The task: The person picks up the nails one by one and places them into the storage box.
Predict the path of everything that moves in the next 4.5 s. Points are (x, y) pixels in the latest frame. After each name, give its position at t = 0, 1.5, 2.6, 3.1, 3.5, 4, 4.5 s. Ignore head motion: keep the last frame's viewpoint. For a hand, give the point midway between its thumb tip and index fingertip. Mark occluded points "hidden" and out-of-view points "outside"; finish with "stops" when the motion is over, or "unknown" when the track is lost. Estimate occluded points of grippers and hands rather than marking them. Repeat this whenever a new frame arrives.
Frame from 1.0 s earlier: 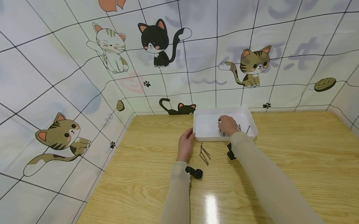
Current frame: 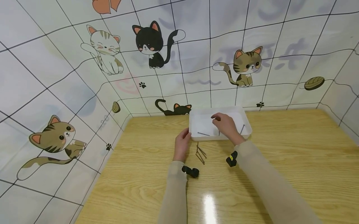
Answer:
right hand: (215, 119) (214, 134) (207, 150) (205, 156) (208, 156) (209, 157) (212, 156)

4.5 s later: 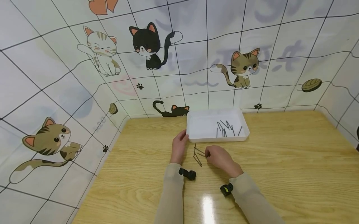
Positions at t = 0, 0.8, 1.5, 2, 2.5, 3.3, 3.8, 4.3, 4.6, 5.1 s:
metal nail: (202, 155) (206, 155) (205, 155) (205, 154) (204, 156) (206, 158) (210, 154) (212, 148) (210, 143) (211, 128)
right hand: (210, 158) (215, 157) (214, 157) (214, 157) (209, 155) (213, 161) (212, 155) (212, 149) (211, 144) (214, 126)

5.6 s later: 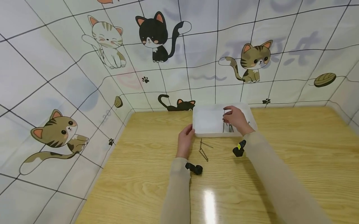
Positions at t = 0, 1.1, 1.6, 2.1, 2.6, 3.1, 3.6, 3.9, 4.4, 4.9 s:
metal nail: (224, 114) (219, 119) (218, 121) (216, 122) (211, 111) stops
right hand: (226, 113) (222, 119) (222, 120) (221, 118) (222, 115) (223, 120) (220, 127) (216, 131) (213, 134) (209, 142)

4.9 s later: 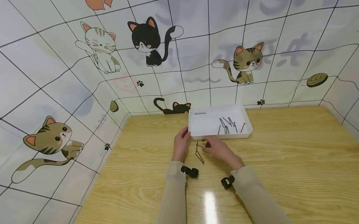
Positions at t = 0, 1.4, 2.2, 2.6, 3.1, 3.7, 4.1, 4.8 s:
metal nail: (201, 146) (201, 152) (202, 152) (201, 154) (205, 151) (207, 141) (212, 129) (216, 117)
right hand: (204, 144) (199, 158) (204, 156) (206, 155) (206, 151) (208, 141) (212, 128) (217, 115)

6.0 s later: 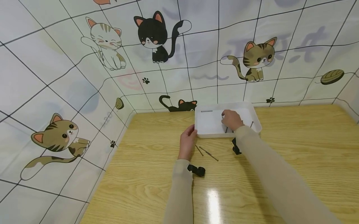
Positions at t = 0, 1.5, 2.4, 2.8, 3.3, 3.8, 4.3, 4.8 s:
right hand: (225, 118) (221, 119) (219, 134) (217, 139) (214, 146) (213, 152) (213, 155) (217, 156)

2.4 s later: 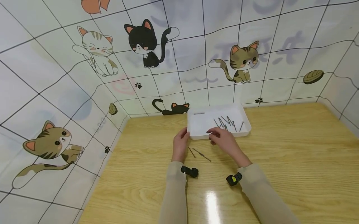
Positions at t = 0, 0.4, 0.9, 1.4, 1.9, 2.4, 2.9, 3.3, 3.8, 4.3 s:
metal nail: (197, 151) (197, 151) (197, 151) (197, 151) (198, 151) (199, 152) (200, 154) stops
right hand: (210, 134) (208, 140) (206, 146) (205, 152) (205, 155) (208, 155) (212, 158) (213, 159) (215, 159) (212, 154)

